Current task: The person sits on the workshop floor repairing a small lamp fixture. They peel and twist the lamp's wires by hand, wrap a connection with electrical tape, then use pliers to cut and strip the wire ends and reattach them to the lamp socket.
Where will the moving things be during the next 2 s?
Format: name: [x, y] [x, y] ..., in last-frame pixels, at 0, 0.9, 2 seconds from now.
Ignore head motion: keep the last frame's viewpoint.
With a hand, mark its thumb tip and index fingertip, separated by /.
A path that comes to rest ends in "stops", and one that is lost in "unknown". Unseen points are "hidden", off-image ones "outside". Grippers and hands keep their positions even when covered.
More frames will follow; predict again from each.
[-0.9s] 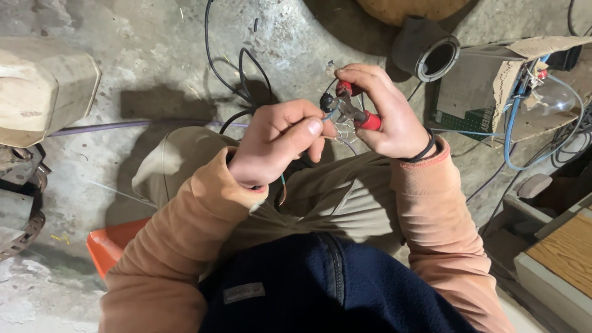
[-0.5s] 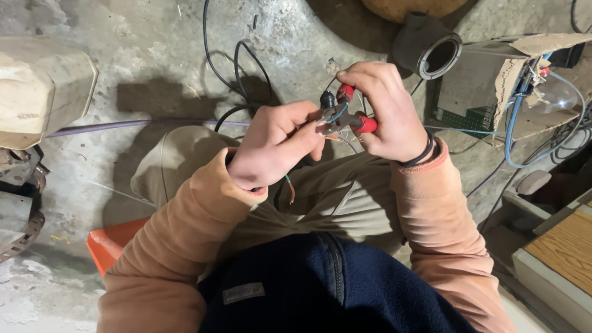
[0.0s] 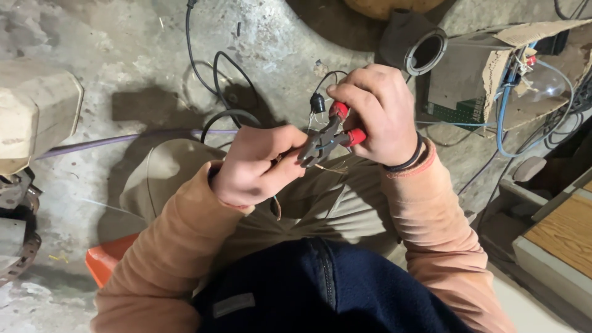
red-handled pliers: [330, 135] [326, 128] [331, 148]
left hand: [300, 158]/[307, 152] [299, 145]/[303, 146] [309, 152]/[308, 153]
right hand: [338, 114]/[335, 88] [338, 107]/[330, 76] [323, 162]/[322, 137]

